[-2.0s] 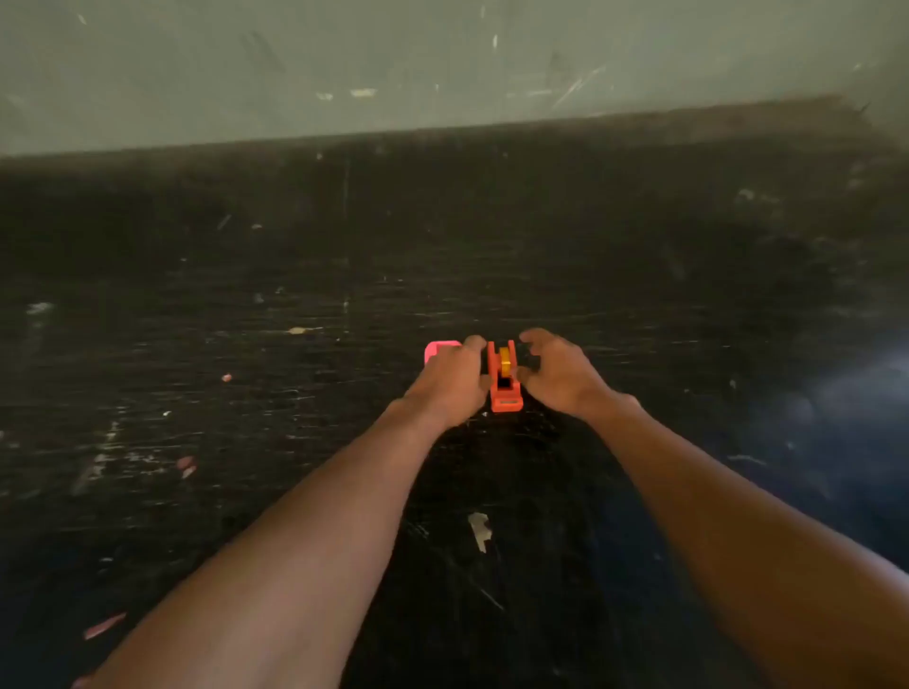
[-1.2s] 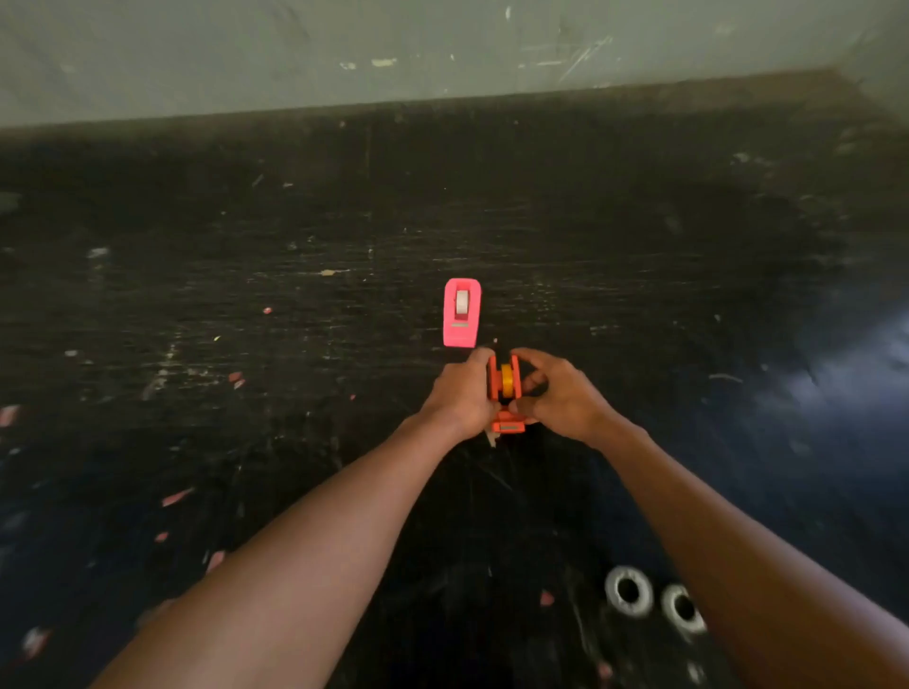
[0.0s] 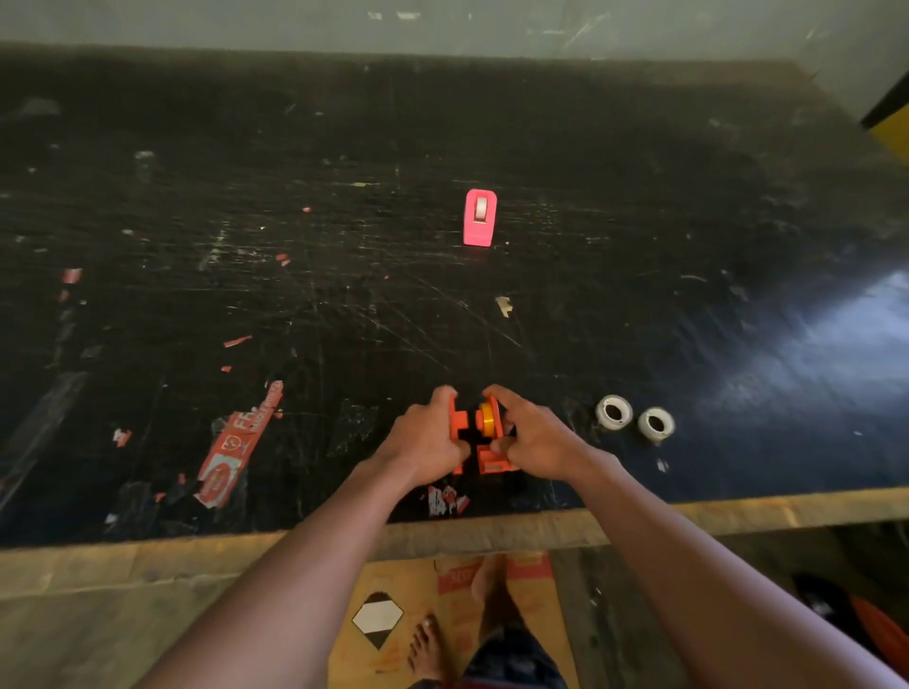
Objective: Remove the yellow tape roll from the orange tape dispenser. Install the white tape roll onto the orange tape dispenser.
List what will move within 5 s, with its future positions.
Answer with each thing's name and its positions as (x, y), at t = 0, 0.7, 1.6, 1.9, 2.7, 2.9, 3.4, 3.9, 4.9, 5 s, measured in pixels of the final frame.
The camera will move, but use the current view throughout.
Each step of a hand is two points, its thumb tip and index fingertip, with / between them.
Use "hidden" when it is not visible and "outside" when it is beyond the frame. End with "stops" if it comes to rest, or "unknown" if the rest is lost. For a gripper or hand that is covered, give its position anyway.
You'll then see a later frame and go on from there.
orange tape dispenser body: (494, 439) (494, 440) (500, 444) (500, 444) (500, 444) (500, 444) (493, 441) (430, 440) (494, 436) (497, 434)
orange dispenser side panel: (456, 428) (405, 433) (405, 433) (405, 433) (405, 433) (405, 433) (405, 433) (405, 433) (410, 398) (417, 394)
yellow tape roll: (487, 419) (486, 415) (518, 397) (562, 407) (594, 428) stops
white tape roll: (614, 412) (614, 412) (609, 411) (605, 405) (573, 381) (524, 387) (443, 409) (426, 408) (479, 416) (483, 412)
left hand: (466, 443)/(456, 390) (492, 423)/(482, 382) (534, 407)/(520, 366) (572, 419)/(559, 373) (561, 373)/(569, 380) (524, 382)/(528, 393) (445, 408)/(441, 403) (419, 407)/(425, 399) (414, 425)/(398, 394) (414, 406)/(395, 375)
right hand: (494, 444)/(481, 390) (495, 445)/(492, 404) (626, 428)/(603, 377) (625, 421)/(598, 384) (596, 400)/(586, 359) (549, 405)/(532, 360) (490, 451)/(495, 390) (429, 444)/(449, 382) (491, 443)/(491, 386) (493, 440)/(493, 383)

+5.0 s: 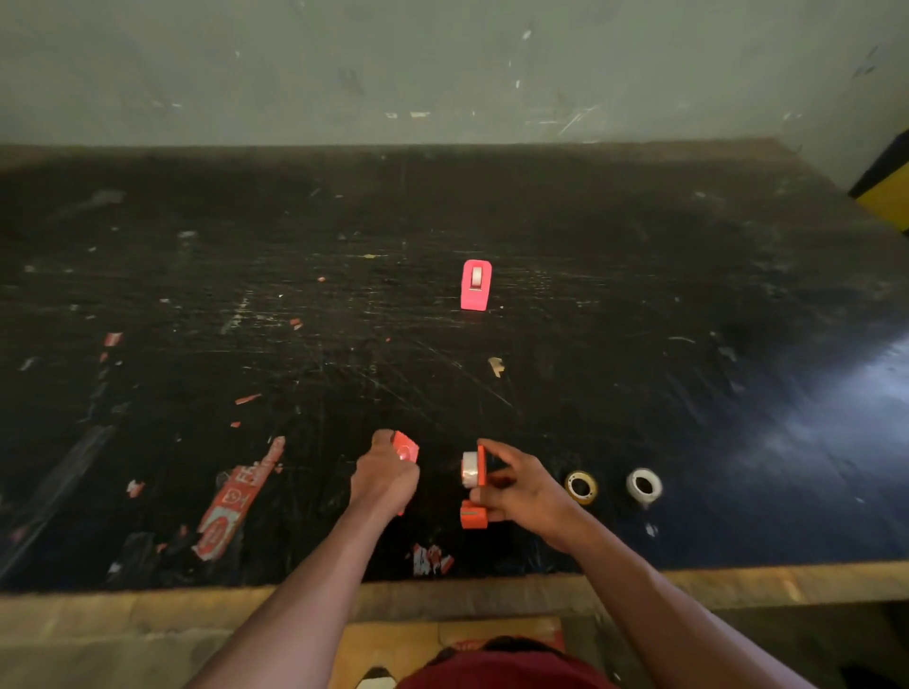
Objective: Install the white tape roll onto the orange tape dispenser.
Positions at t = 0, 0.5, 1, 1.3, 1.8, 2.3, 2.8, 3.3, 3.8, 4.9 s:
orange tape dispenser body: (477, 492) (480, 469) (459, 468) (442, 477) (410, 479) (382, 469) (379, 454) (395, 448) (426, 447) (537, 283)
orange dispenser side panel: (406, 450) (423, 420) (424, 456) (420, 468) (395, 468) (375, 458) (375, 443) (389, 437) (422, 436) (525, 284)
white tape roll: (470, 469) (472, 448) (454, 444) (440, 451) (414, 452) (392, 443) (389, 428) (404, 422) (438, 426) (533, 280)
left hand: (402, 462)/(387, 431) (439, 429)/(431, 416) (421, 441)/(433, 422) (421, 465)/(423, 432) (395, 464)/(405, 453) (372, 460)/(384, 441) (370, 466)/(386, 431) (387, 459)/(400, 426) (427, 457)/(429, 420) (531, 295)/(527, 275)
right hand: (475, 498)/(479, 440) (478, 476)/(483, 422) (458, 472)/(463, 423) (446, 479)/(451, 428) (416, 483)/(424, 444) (403, 473)/(399, 432) (402, 459)/(401, 412) (415, 454)/(411, 406) (441, 457)/(442, 413) (545, 293)/(538, 272)

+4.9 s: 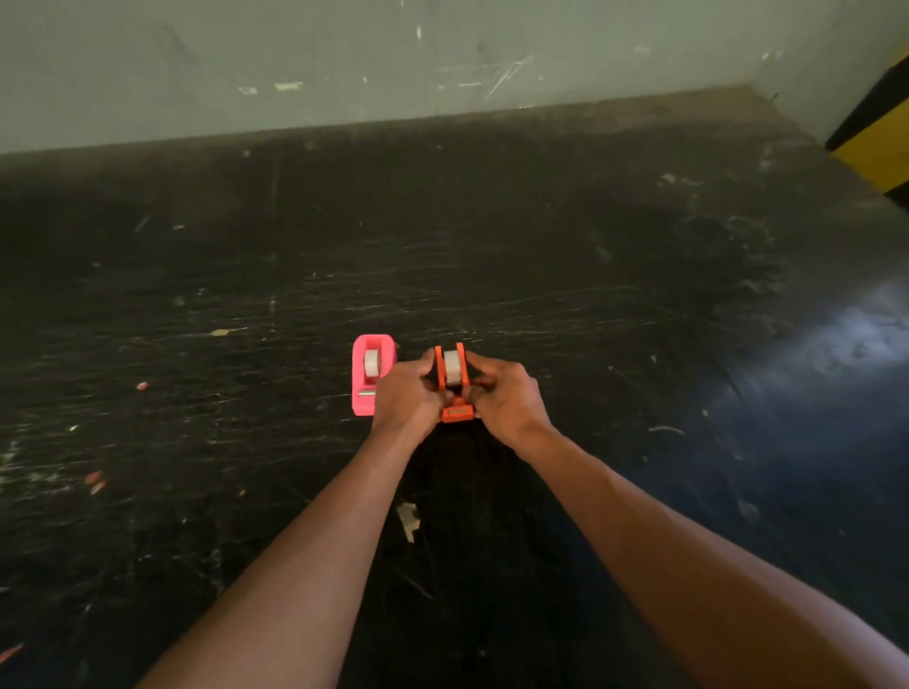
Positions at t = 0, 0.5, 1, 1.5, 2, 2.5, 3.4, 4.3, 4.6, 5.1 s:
orange tape dispenser body: (456, 388) (457, 372) (457, 374) (457, 373) (455, 371) (457, 371) (457, 370) (458, 369) (463, 359) (463, 359)
orange dispenser side panel: (442, 378) (444, 363) (444, 361) (445, 361) (444, 361) (445, 363) (444, 362) (446, 363) (451, 353) (451, 353)
white tape roll: (453, 368) (453, 352) (454, 355) (454, 358) (453, 351) (452, 353) (453, 352) (455, 353) stops
left hand: (452, 394)/(445, 355) (450, 377)/(440, 343) (452, 376)/(449, 349) (451, 375)/(447, 350) (461, 374)/(446, 346) (452, 378)/(438, 345) (455, 376)/(445, 349) (454, 381)/(446, 354) (425, 367)/(416, 333) (360, 377)/(344, 332)
right hand: (472, 391)/(460, 354) (471, 371)/(461, 327) (457, 355)/(447, 343) (458, 341)/(444, 346) (470, 394)/(459, 387) (471, 415)/(461, 405) (462, 398)/(467, 363) (462, 398)/(460, 383) (465, 386)/(474, 363) (398, 362)/(403, 340)

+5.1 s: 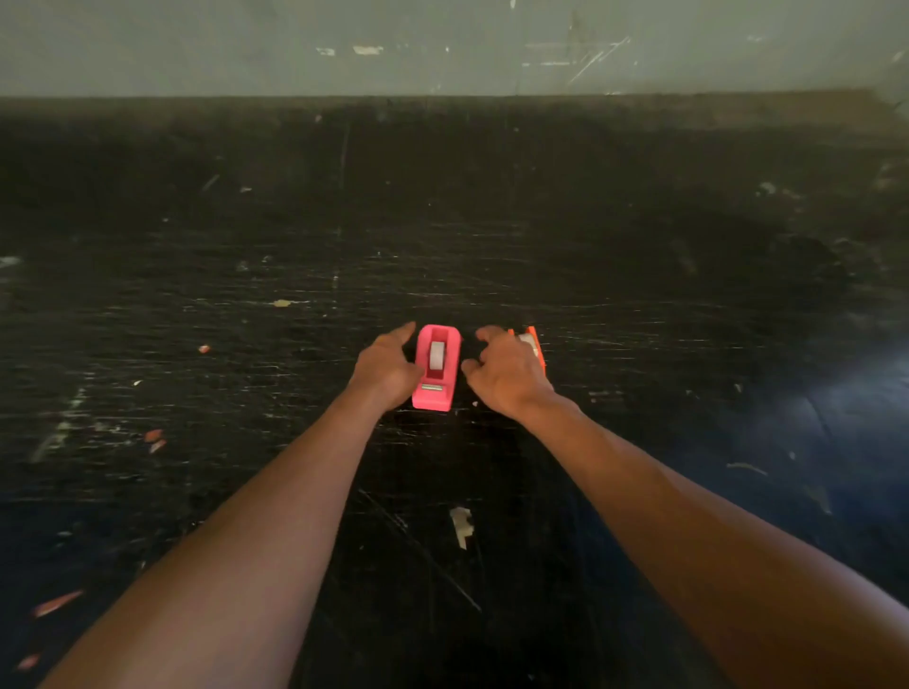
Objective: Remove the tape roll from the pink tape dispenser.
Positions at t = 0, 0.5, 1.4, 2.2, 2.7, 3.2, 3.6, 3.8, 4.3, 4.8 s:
pink tape dispenser: (436, 367) (445, 377) outside outside outside outside outside stops
white tape roll: (438, 355) (446, 364) outside outside outside outside outside outside outside outside
left hand: (423, 368)/(410, 318) (432, 384)/(418, 333) outside outside outside outside outside outside outside outside
right hand: (466, 358)/(471, 335) (464, 378)/(452, 361) outside outside outside outside outside outside outside outside

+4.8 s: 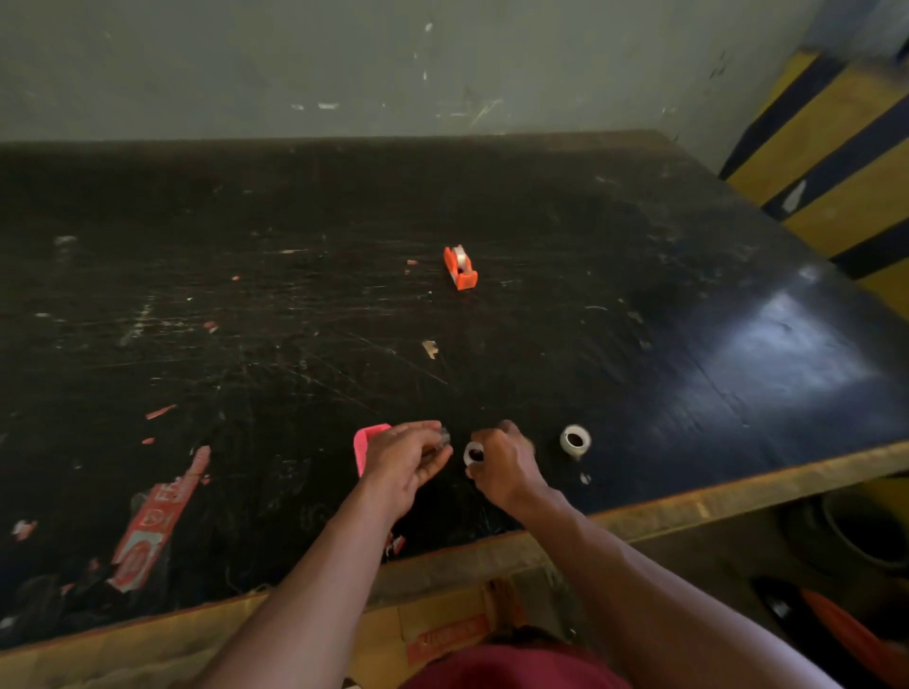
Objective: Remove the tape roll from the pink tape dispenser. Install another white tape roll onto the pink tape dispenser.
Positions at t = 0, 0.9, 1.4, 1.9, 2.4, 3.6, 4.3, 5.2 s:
white tape roll: (575, 440) (575, 440) (568, 443) (518, 420) (442, 434) (356, 432) (384, 441) (383, 452)
pink tape dispenser: (368, 449) (368, 449) (368, 449) (368, 449) (368, 449) (368, 449) (368, 449) (378, 467)
small gray tape spindle: (443, 438) (484, 452) (521, 431) (499, 418) (432, 439) hidden hidden hidden
left hand: (441, 441)/(444, 427) (485, 461)/(487, 448) (519, 433)/(520, 421) (493, 421)/(498, 407) (432, 441)/(434, 428) (337, 443)/(339, 428) (364, 451)/(367, 436) (373, 451)/(358, 436)
right hand: (469, 468)/(472, 440) (533, 456)/(540, 427) (572, 445)/(569, 428) (535, 409)/(514, 402) (451, 424)/(433, 420) (362, 434)/(352, 422) (385, 440)/(378, 435) (380, 450)/(385, 436)

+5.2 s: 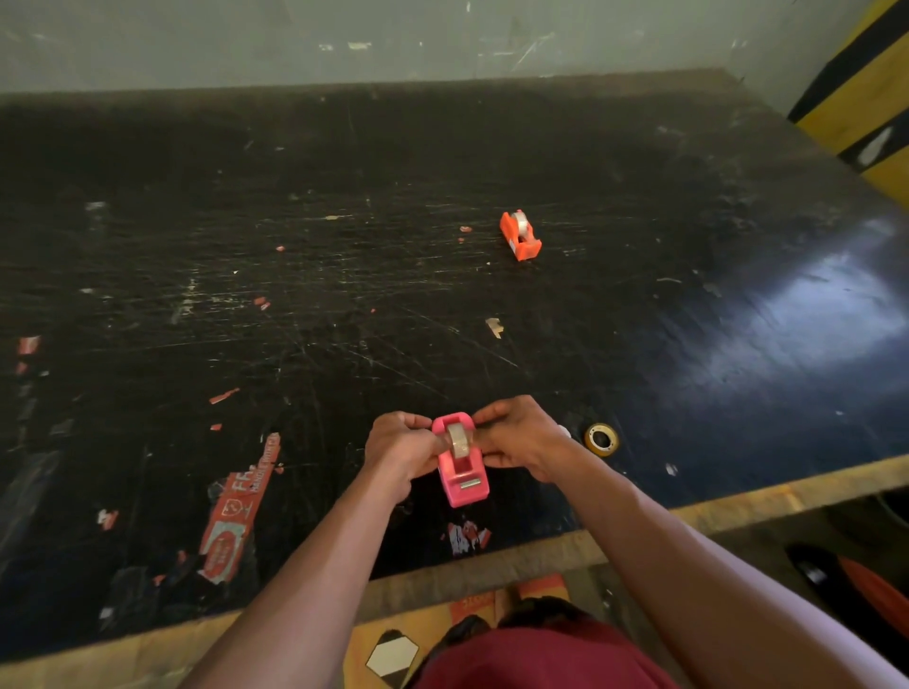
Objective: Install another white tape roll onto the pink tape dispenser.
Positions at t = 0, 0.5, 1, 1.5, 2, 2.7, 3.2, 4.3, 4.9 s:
white tape roll: (459, 440) (460, 446) (459, 446) (459, 446) (459, 446) (471, 343) (456, 243) (456, 238) (456, 236)
pink tape dispenser: (460, 459) (460, 459) (460, 458) (460, 458) (460, 457) (472, 354) (456, 253) stops
left hand: (454, 442)/(434, 425) (459, 445)/(441, 431) (458, 442)/(436, 428) (448, 448)/(436, 427) (447, 450)/(433, 425) (469, 347)/(460, 326) (456, 241)/(448, 230) (450, 241)/(446, 233) (447, 244)/(437, 233)
right hand: (463, 443)/(465, 426) (460, 445)/(464, 427) (462, 454)/(462, 430) (457, 453)/(458, 422) (452, 451)/(453, 418) (473, 346)/(471, 325) (453, 241)/(458, 231) (462, 232)/(454, 231) (466, 273)/(459, 271)

